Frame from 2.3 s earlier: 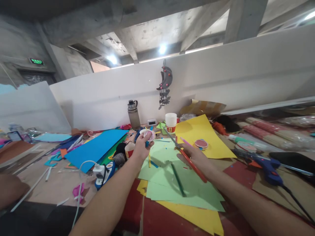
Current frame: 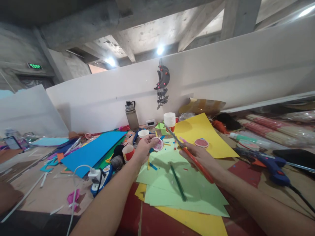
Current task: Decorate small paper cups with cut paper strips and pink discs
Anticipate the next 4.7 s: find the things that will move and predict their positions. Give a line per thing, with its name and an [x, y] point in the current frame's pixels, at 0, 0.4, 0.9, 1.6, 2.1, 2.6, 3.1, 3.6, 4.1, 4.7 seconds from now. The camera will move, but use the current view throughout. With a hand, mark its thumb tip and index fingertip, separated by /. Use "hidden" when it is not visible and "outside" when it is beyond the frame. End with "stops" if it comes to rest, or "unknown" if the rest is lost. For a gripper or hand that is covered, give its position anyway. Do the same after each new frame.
scissors with red and yellow handles: [188, 152] [187, 154] [185, 155] [183, 157] [183, 156] [184, 156] [185, 157] [185, 149] [184, 151] [183, 152]
light pink disc with blue paper tabs: [157, 144] [161, 147] [162, 148] [163, 148] [160, 147] [158, 149] [158, 150] [158, 143] [155, 137] [157, 139]
left hand: [159, 139]/[158, 137] [163, 143]/[162, 138] [165, 145]/[164, 139] [165, 146]/[165, 140] [164, 144]/[163, 139] [163, 146]/[164, 142] [163, 147]/[164, 142] [161, 140]/[158, 140] [155, 134]/[154, 134] [157, 135]/[155, 135]
right hand: [178, 151]/[176, 149] [178, 154]/[177, 154] [176, 155]/[179, 157] stops

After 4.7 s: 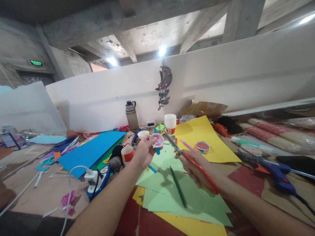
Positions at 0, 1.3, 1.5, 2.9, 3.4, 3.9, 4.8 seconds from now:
scissors with red and yellow handles: [187, 156] [186, 158] hidden [188, 162] [180, 167] stops
light pink disc with blue paper tabs: [157, 140] [152, 139] [153, 138] [152, 135] [150, 133] [145, 133] [145, 130]
long yellow paper strip: [148, 169] [148, 169] [148, 169] [148, 169] [148, 169] [148, 169] [137, 160]
left hand: [158, 137]/[156, 136] [153, 138]/[152, 135] [154, 137]/[153, 135] [153, 135]/[150, 133] [151, 134]/[146, 131] [147, 132]/[141, 131] [146, 132]/[142, 129]

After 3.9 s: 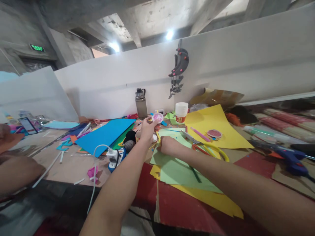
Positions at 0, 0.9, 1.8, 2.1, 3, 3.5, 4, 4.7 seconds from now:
scissors with red and yellow handles: [203, 146] [203, 146] [203, 146] [203, 146] [203, 146] [209, 144] [199, 139] [190, 131]
light pink disc with blue paper tabs: [157, 118] [158, 116] [172, 134] [171, 139] stops
long yellow paper strip: [158, 140] [159, 138] [205, 127] [202, 118] [188, 125] [182, 118] [170, 122] [165, 118]
left hand: [161, 117]/[154, 117] [160, 117]/[155, 115] [175, 136]/[170, 130] [173, 140]/[168, 131] [179, 124]/[175, 128] [178, 122]/[172, 125] [172, 123]/[166, 125] [171, 120]/[166, 123]
right hand: [159, 148]/[160, 146] [158, 142]/[163, 142] [194, 123]/[193, 122] [192, 125]/[190, 120] [186, 126]/[181, 135] [192, 129]/[193, 137] [203, 147]/[201, 138] [181, 133]/[182, 120]

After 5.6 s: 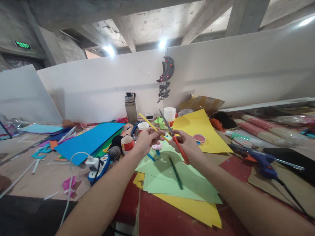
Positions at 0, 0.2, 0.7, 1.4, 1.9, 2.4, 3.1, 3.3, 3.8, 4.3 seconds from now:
scissors with red and yellow handles: [176, 140] [178, 138] [180, 136] [180, 141] [179, 145] [178, 145] stops
long yellow paper strip: [155, 128] [158, 130] [153, 126] [145, 124] [147, 124] [146, 124] stops
left hand: [162, 132]/[159, 130] [163, 131]/[160, 133] [156, 125]/[153, 129] [145, 122]/[146, 122] stops

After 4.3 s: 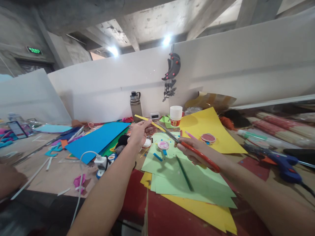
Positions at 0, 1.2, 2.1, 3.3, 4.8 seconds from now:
right hand: [175, 147]/[176, 149] [175, 148]/[176, 149] [175, 146]/[178, 151] [174, 149]/[182, 153] [172, 148]/[180, 153]

